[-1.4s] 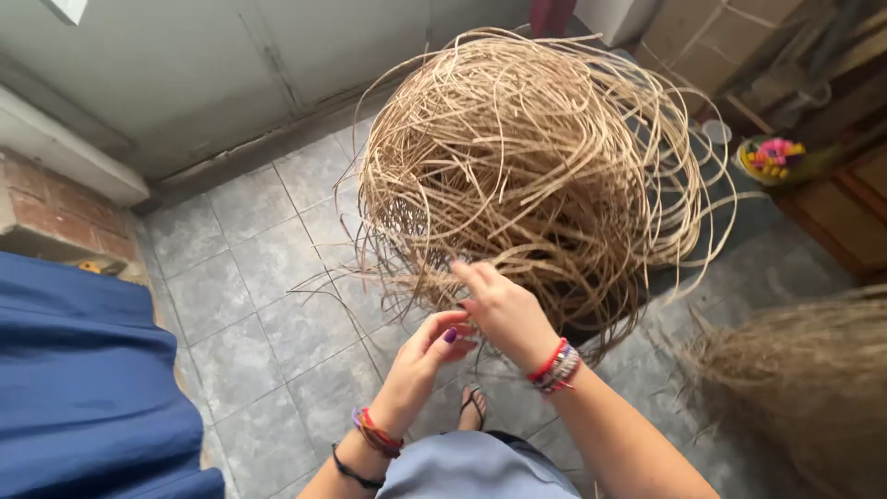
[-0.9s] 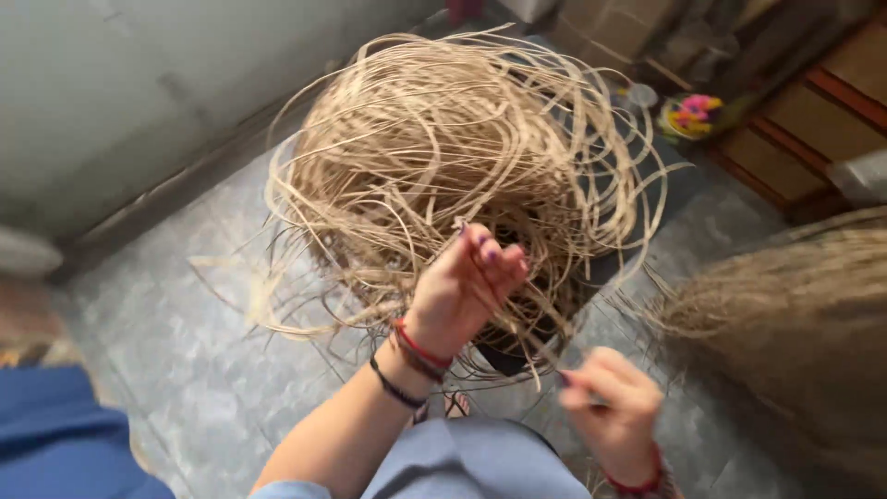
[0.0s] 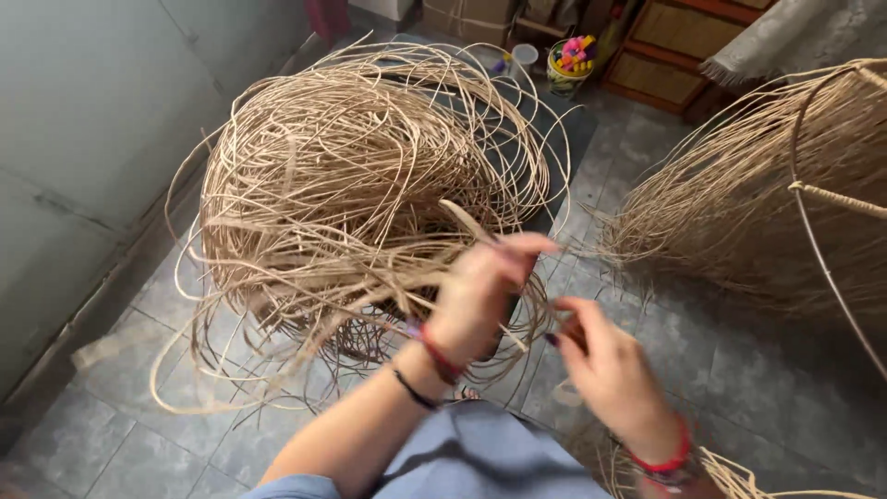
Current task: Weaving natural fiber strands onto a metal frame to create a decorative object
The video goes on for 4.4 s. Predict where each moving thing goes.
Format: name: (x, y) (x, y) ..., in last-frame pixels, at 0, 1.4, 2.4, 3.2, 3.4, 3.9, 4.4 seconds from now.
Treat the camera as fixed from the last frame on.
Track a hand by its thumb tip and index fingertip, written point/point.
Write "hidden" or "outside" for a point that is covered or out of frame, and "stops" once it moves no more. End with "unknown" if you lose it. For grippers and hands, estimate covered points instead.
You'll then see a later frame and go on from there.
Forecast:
tan fiber strand: (534, 284) (621, 374) outside outside outside outside outside
left hand: (517, 269)/(518, 284) (659, 439)/(669, 485) outside outside outside outside outside
right hand: (560, 339)/(558, 305) outside outside outside outside outside outside

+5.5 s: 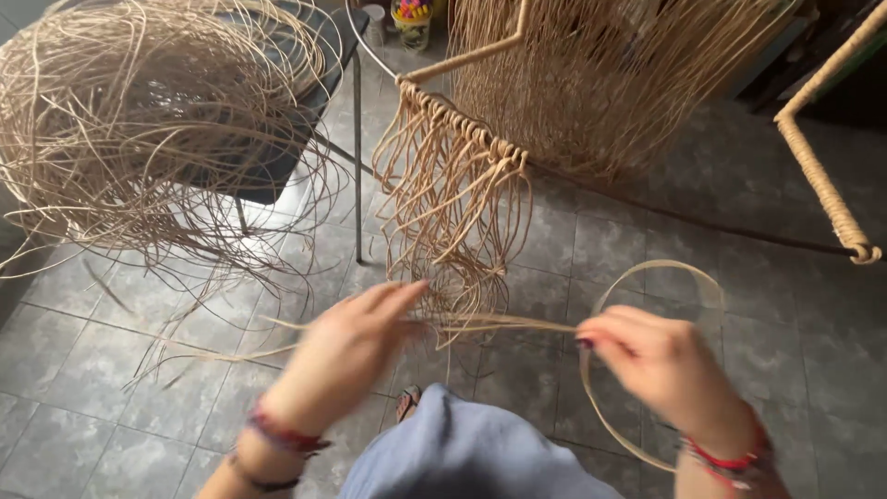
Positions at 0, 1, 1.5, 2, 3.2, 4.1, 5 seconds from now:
tan fiber strand: (520, 323) (497, 315) (513, 315) (504, 306) (595, 254) (585, 251) (592, 268)
left hand: (405, 331)/(426, 285) (415, 330)/(394, 337) (436, 321)/(433, 322) (430, 308)/(415, 306) (587, 280)/(571, 305) (535, 239)/(568, 255) (373, 141)/(380, 107)
right hand: (591, 340)/(582, 339) (584, 322)/(581, 335) (575, 325)/(571, 335) (584, 332)/(578, 332) (621, 293)/(630, 257) (589, 300)/(574, 302) (592, 293)/(582, 301)

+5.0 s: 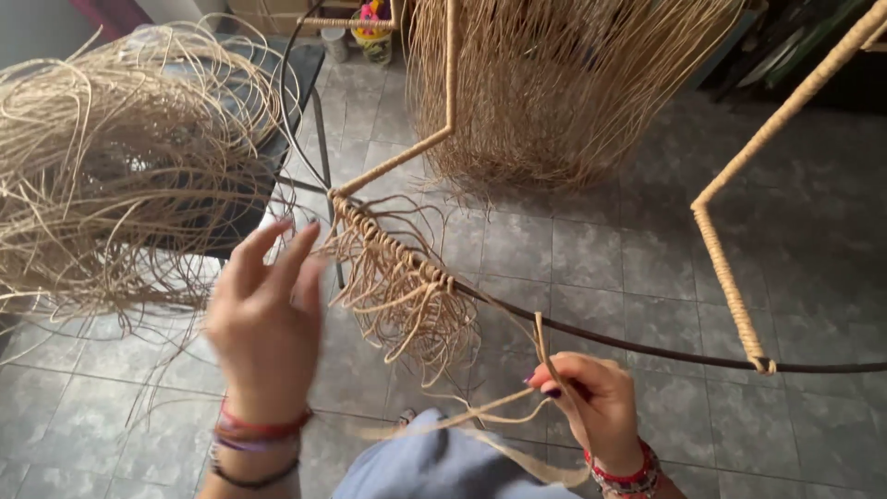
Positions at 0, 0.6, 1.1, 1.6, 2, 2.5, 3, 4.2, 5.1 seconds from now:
tan fiber strand: (543, 353) (555, 346) (531, 338) (482, 350) (488, 351) (495, 312) (461, 322) (483, 306) hidden
left hand: (311, 256)/(313, 229) (494, 315)/(532, 318) (451, 320)/(474, 311) (430, 312)/(472, 329) (439, 235)/(426, 290) (432, 174)/(427, 236) (381, 364)/(395, 406) (314, 381)/(330, 358) (81, 271)/(83, 253)
right hand: (542, 383)/(536, 384) (562, 385)/(542, 383) (534, 381)/(515, 382) (506, 378)/(515, 365) (501, 384)/(502, 355) (510, 380)/(507, 353) (486, 372)/(492, 333) (384, 410)/(361, 388) (149, 269)/(127, 240)

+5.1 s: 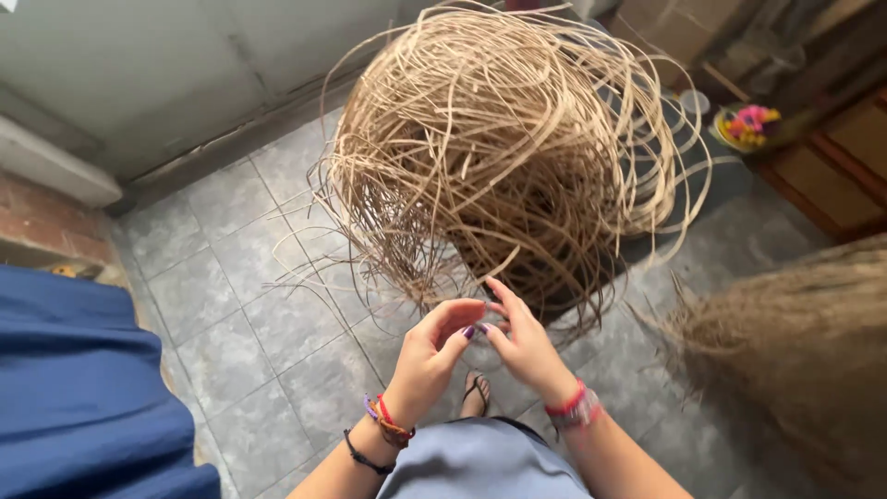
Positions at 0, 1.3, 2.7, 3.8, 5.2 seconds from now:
tan fiber strand: (502, 263) (561, 275) (522, 249) (563, 259) (587, 183)
left hand: (471, 334)/(482, 310) (577, 246)/(595, 234) (585, 225)/(624, 235) (542, 210)/(588, 229) (568, 204)/(617, 157)
right hand: (487, 330)/(489, 280) (575, 294)/(555, 308) (604, 299)/(582, 289) (594, 308)/(584, 305) (599, 201)/(582, 218)

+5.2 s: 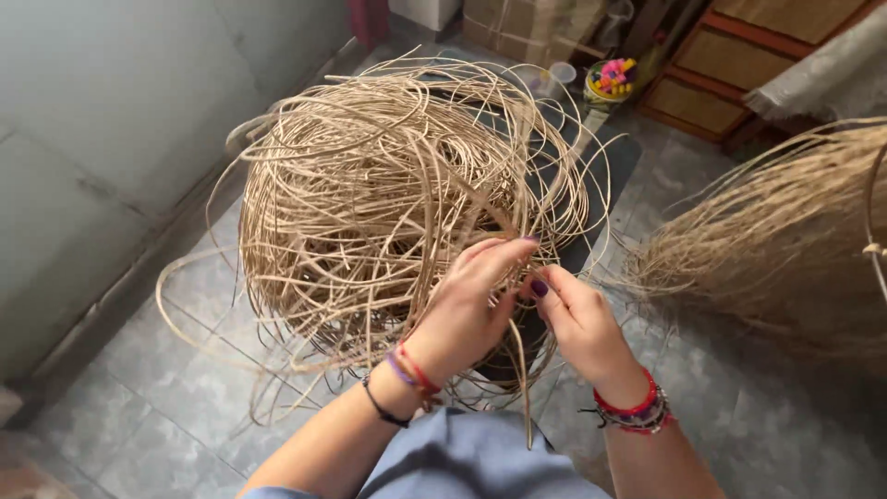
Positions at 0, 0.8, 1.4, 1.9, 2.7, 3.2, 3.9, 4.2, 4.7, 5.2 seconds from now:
tan fiber strand: (516, 263) (504, 255) (471, 260) (498, 270) (545, 301) (561, 301) (586, 393) (592, 415) (585, 426) (603, 428)
left hand: (507, 296)/(535, 245) (475, 208)/(499, 200) (454, 223)/(483, 205) (278, 231)/(321, 231) (515, 290)/(478, 289) (497, 237)/(461, 247) (549, 341)/(521, 334) (575, 419)/(555, 407) (564, 391)/(556, 385) (602, 384)/(612, 401)
right hand: (535, 278)/(526, 296) (554, 310)/(527, 302) (471, 268)/(472, 264) (483, 243)/(484, 235) (583, 330)/(573, 329) (654, 395)/(633, 391) (620, 478)/(619, 467) (584, 453)/(577, 441) outside/(610, 492) outside

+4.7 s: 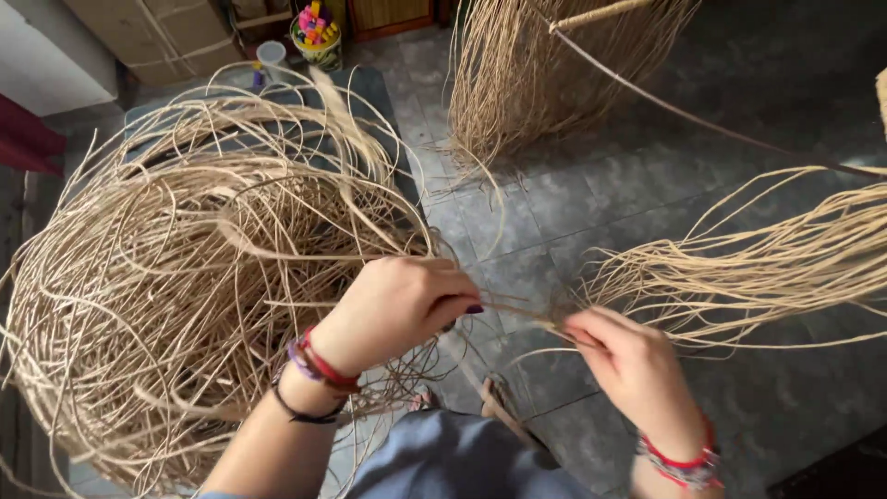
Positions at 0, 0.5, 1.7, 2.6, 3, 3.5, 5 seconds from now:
tan fiber strand: (516, 309) (526, 299) (850, 471) outside outside outside outside
left hand: (480, 303)/(473, 304) (499, 271)/(515, 275) (754, 362)/(749, 335) outside outside outside outside
right hand: (575, 336)/(568, 331) (589, 376)/(593, 339) outside outside outside outside outside

